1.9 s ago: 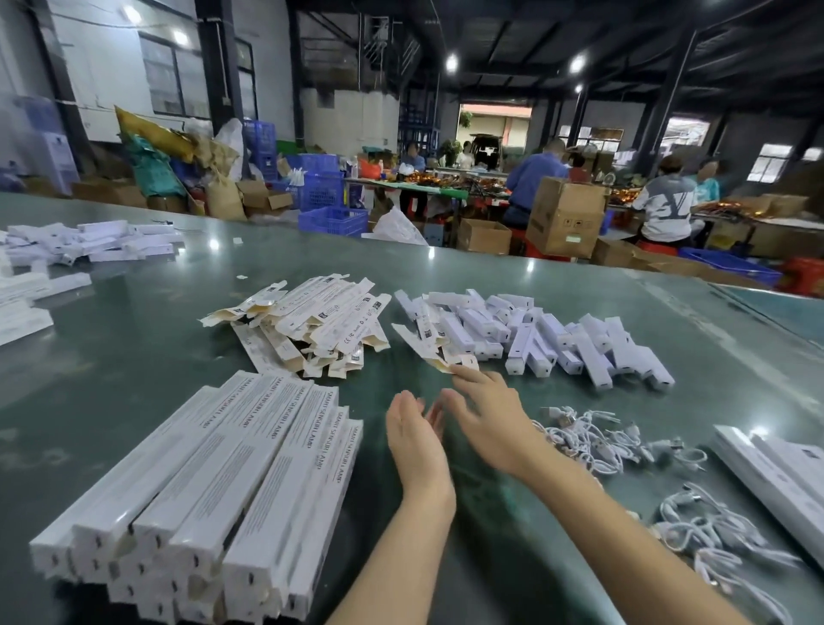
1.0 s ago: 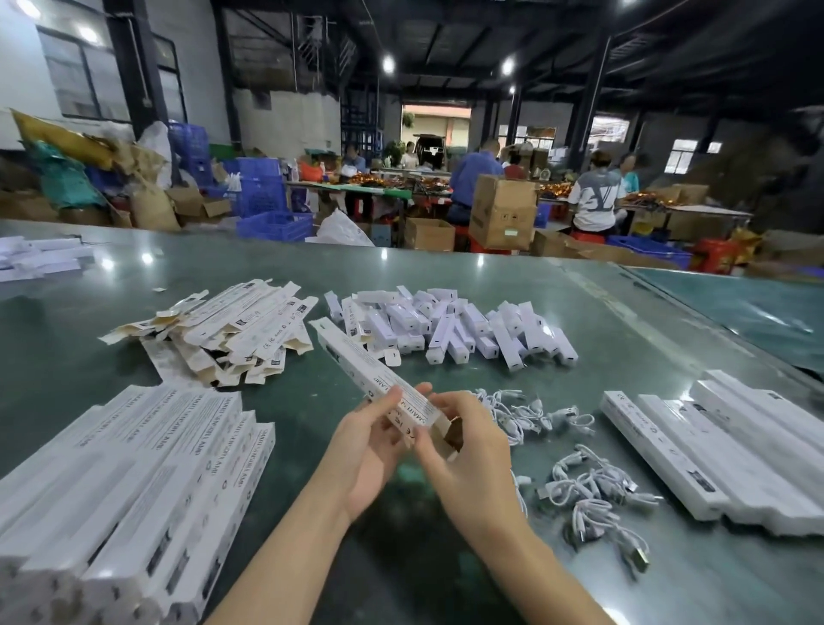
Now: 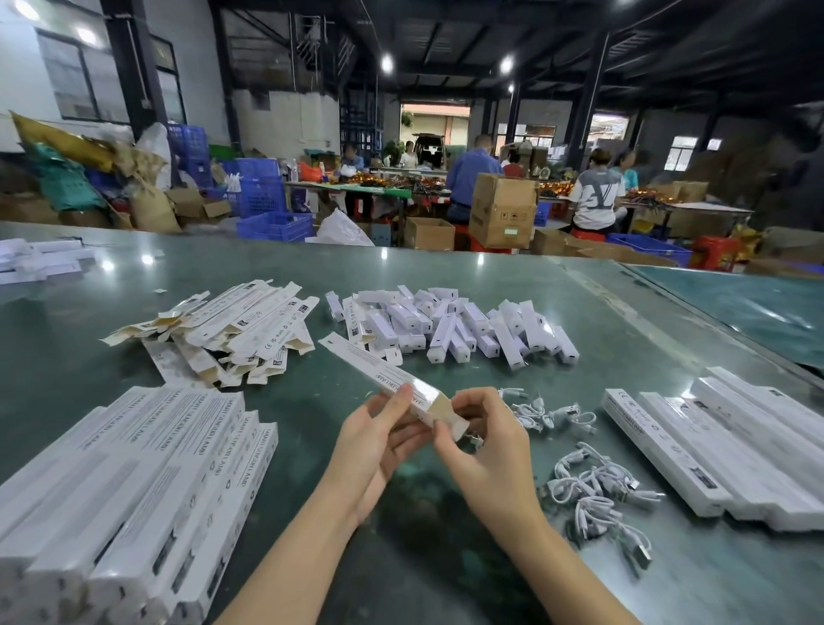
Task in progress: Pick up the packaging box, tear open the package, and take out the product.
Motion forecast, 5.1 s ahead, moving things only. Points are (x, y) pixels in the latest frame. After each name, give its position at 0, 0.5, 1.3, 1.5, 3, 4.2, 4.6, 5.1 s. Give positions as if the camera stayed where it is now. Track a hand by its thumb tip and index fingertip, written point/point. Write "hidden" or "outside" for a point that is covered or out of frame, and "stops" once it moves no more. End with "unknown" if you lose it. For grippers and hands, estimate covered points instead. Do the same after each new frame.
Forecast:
long white packaging box: (393, 381) (380, 371) (380, 354) (381, 355) (415, 378) (346, 377) stops
white bar lamp: hidden hidden hidden hidden hidden (484, 343) (450, 408) (460, 399)
left hand: (413, 387)/(423, 392) (423, 401)/(415, 382) (411, 387)/(407, 371) (411, 385)/(412, 373) (413, 383)/(427, 412) (375, 379)/(374, 386) stops
right hand: (435, 422)/(448, 409) (440, 422)/(446, 426) (428, 416)/(424, 397) (428, 418)/(421, 398) (410, 444)/(410, 381) (508, 359)/(505, 330) (487, 397)/(479, 392) (493, 395)/(484, 384)

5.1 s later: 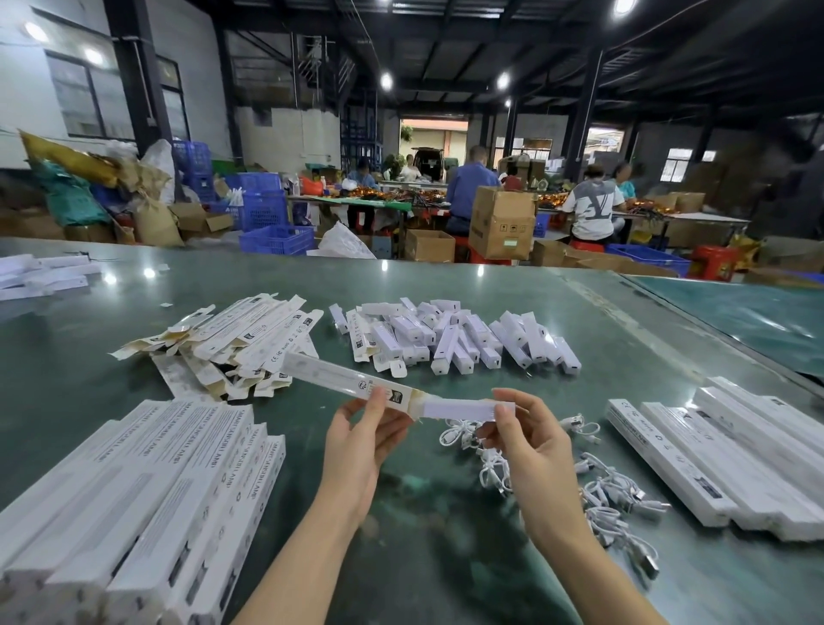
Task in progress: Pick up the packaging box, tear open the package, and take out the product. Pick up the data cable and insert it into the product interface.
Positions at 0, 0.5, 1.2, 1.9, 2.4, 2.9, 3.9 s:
long white packaging box: (352, 383) (368, 389) (410, 398) (382, 393) (401, 396) (409, 397) (399, 382)
coiled white USB cable: hidden hidden hidden (520, 509) (482, 427) (480, 411) (502, 405)
left hand: (382, 386)/(382, 393) (406, 391)/(410, 397) (445, 413)/(449, 411) (397, 391)/(408, 402) (409, 389)/(431, 410) (410, 391)/(441, 402) (400, 382)/(416, 394)
right hand: (498, 406)/(490, 395) (494, 405)/(503, 402) (449, 434)/(434, 439) (498, 485)/(531, 503) (495, 412)/(495, 408) (481, 409)/(490, 417) (489, 400)/(485, 395)

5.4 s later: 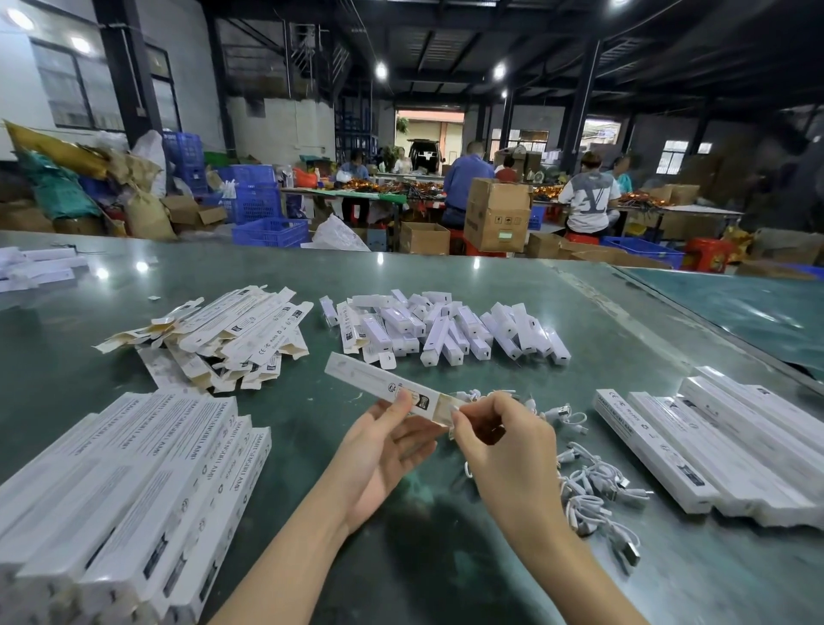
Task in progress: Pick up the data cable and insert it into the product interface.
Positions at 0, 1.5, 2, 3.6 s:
left hand: (414, 393)/(429, 392) (411, 397)/(434, 402) (419, 403)/(439, 407) (422, 412)/(430, 402)
right hand: (452, 415)/(458, 425) (446, 418)/(445, 412) (449, 419)/(452, 420) (433, 421)/(434, 390)

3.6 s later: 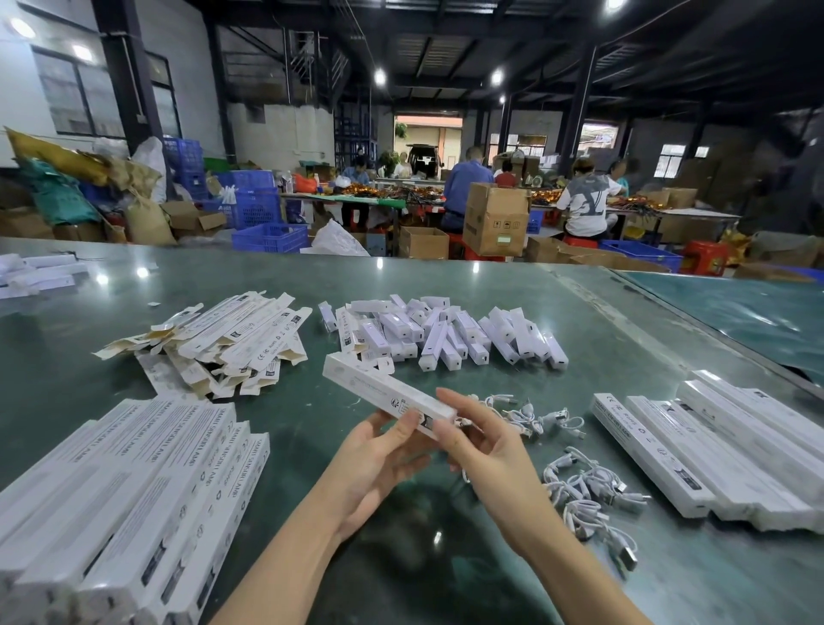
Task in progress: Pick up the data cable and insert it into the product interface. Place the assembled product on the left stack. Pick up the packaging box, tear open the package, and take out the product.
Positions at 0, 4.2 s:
long white packaging box: (390, 393) (184, 488)
left hand: (420, 417)/(427, 407) (357, 387)/(368, 395)
right hand: (430, 426)/(431, 395) (420, 402)/(403, 396)

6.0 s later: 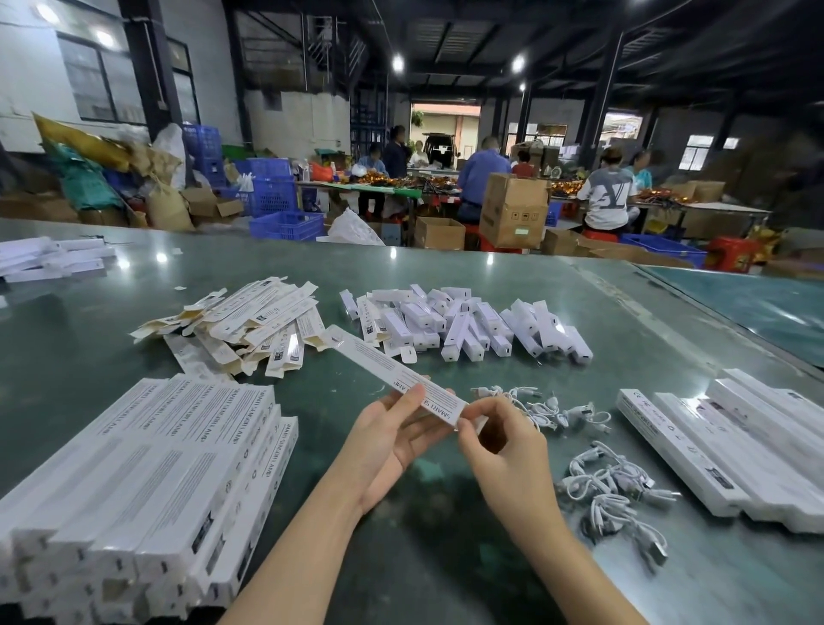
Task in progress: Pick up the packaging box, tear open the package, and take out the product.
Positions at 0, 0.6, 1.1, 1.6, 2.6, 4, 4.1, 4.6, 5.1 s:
long white packaging box: (397, 376) (394, 370) (400, 370) (435, 391) (359, 367) (352, 367) (354, 366) (372, 363) (379, 380)
white bar lamp: hidden hidden hidden hidden hidden (473, 406) (475, 407) (484, 409) (458, 391)
left hand: (425, 388)/(438, 384) (419, 382)/(431, 374) (423, 386)/(437, 372) (394, 400)/(408, 355) (371, 364)/(379, 385) (377, 365)/(384, 377) (381, 363)/(386, 374) (404, 373)/(402, 372) (407, 376)/(422, 379)
right hand: (457, 420)/(460, 420) (455, 413)/(444, 398) (453, 426)/(448, 411) (430, 424)/(465, 353) (460, 369)/(459, 359) (518, 388)/(496, 413) (519, 389)/(497, 414) (523, 389)/(505, 412) (471, 395)/(487, 385)

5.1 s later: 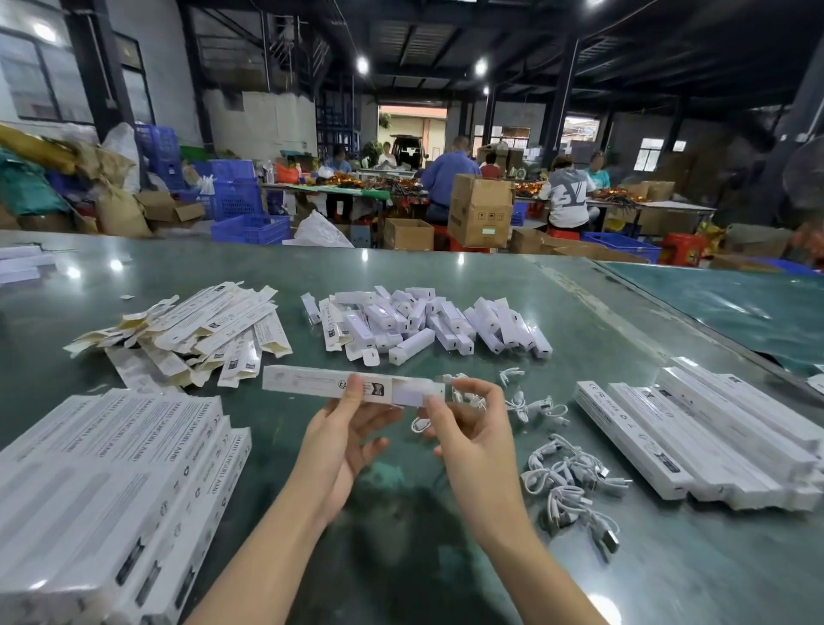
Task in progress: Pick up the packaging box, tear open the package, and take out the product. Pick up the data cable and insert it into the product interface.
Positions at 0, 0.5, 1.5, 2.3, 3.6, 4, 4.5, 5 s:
long white packaging box: (335, 384) (358, 380) (340, 382) (313, 381) (345, 377) (346, 378) (368, 385) (380, 385)
coiled white USB cable: hidden hidden (466, 444) (369, 455) (400, 404) (400, 405) (420, 411) hidden
left hand: (363, 378)/(381, 381) (387, 382)/(403, 395) (339, 363)/(358, 391) (315, 364)/(350, 375) (346, 362)/(376, 382) (347, 366)/(376, 384) (379, 375)/(406, 393) (399, 385)/(419, 396)
right hand: (428, 395)/(444, 384) (395, 424)/(387, 418) (449, 434)/(452, 416) (351, 464)/(370, 464) (414, 408)/(408, 411) (418, 408)/(412, 411) (426, 404)/(423, 408) (431, 410)/(439, 418)

